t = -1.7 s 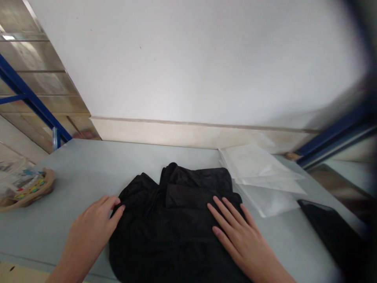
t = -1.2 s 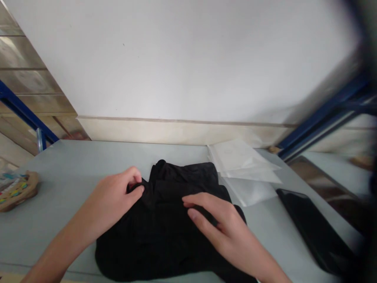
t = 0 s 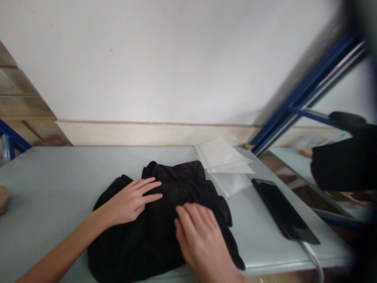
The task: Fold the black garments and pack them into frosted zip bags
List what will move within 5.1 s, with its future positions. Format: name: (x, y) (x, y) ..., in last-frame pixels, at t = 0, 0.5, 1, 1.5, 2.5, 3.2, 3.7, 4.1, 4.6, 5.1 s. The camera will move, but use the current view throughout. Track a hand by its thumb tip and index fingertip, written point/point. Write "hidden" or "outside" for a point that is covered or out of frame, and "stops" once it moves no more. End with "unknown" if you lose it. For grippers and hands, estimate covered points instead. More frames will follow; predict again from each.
black garment: (174, 211) (169, 197) (179, 129) (180, 215) (178, 185) (173, 170) (171, 177) (171, 178) stops
left hand: (138, 201)/(162, 197) (153, 204)/(166, 197) (169, 116)/(170, 103) (160, 242)/(168, 231) (170, 196)/(173, 190) (173, 169)/(174, 175) (164, 163)/(176, 165) (164, 163)/(174, 166) (163, 162)/(161, 159) unknown
right hand: (179, 220)/(172, 208) (181, 209)/(173, 196) (207, 111)/(203, 100) (210, 240)/(198, 230) (192, 197)/(187, 197) (178, 173)/(177, 168) (176, 170)/(169, 169) (176, 170)/(176, 170) (182, 169)/(178, 166) (175, 172)/(174, 186)

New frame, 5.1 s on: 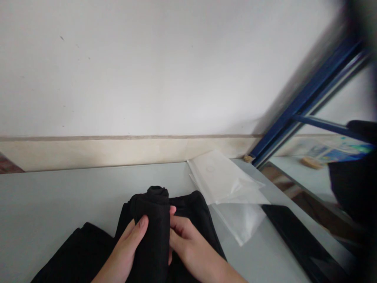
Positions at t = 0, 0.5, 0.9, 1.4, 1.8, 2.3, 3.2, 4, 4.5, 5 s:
black garment: (153, 234) (148, 237) (157, 241) (153, 234) (157, 239) (144, 251) (150, 241) (147, 243) hidden hidden
frosted ROCKBROS zip bag: (217, 176) (220, 173) (210, 173) (165, 184) (169, 185) (163, 201) (167, 217) (149, 234) (154, 237) (173, 267)
right hand: (162, 219)/(161, 242) (209, 186)/(206, 186) (198, 189)/(197, 193) (174, 212)/(173, 221) (182, 202)/(180, 208) (160, 254)/(153, 259) (185, 203)/(179, 195) (157, 243)/(154, 222) (163, 229)/(155, 215) (175, 216)/(172, 228)

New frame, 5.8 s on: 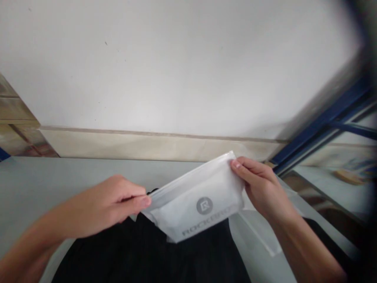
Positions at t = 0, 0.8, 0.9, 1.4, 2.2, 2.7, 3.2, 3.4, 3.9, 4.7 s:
frosted ROCKBROS zip bag: (196, 200) (157, 153) stops
black garment: (183, 259) (183, 259) (176, 260) outside hidden outside outside outside outside (185, 273)
left hand: (152, 196)/(127, 214) (167, 198)/(170, 185) (163, 200)/(166, 190) (156, 195)/(158, 193) (153, 250)/(165, 237) (165, 253)/(172, 224) (153, 235)/(167, 218) (152, 252)/(165, 223) (168, 227)/(177, 220) (163, 247)/(172, 223)
right hand: (228, 160)/(228, 174) (192, 188)/(188, 178) (197, 211)/(190, 197) (210, 198)/(209, 198) (222, 249)/(212, 240) (208, 246)/(195, 221) (225, 228)/(202, 215) (221, 230)/(203, 214) (202, 218)/(191, 213) (204, 231)/(195, 208)

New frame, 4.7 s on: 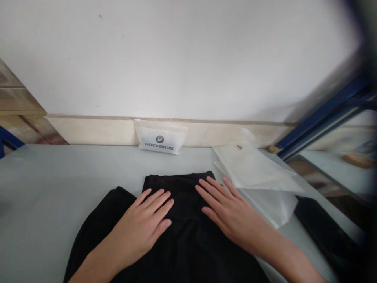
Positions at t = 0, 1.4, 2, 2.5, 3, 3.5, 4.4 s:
black garment: (186, 232) (183, 264) (185, 240) (189, 242) (188, 228) (180, 236) (175, 251)
left hand: (167, 218)/(176, 200) (117, 281)/(126, 266) (121, 225)/(120, 229) (132, 228)/(138, 208) (177, 226)/(179, 202) (115, 203)/(118, 196) (102, 241)/(96, 246)
right hand: (205, 207)/(197, 188) (240, 222)/(233, 217) (240, 215)/(236, 213) (244, 222)/(242, 205) (209, 221)/(199, 198) (248, 206)/(234, 193) (230, 217)/(218, 210)

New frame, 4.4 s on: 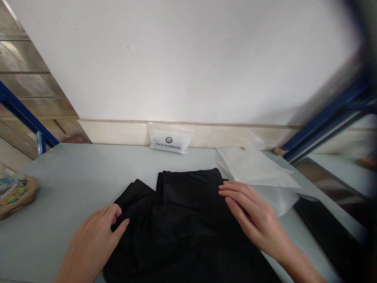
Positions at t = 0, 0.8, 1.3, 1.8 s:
black garment: (183, 224) (185, 215) (185, 210) (179, 214)
left hand: (125, 217)/(120, 221) (129, 203)/(129, 197) (141, 221)/(143, 203) unknown
right hand: (228, 201)/(218, 195) (168, 229)/(158, 211) (158, 229)/(151, 209) (169, 220)/(176, 218)

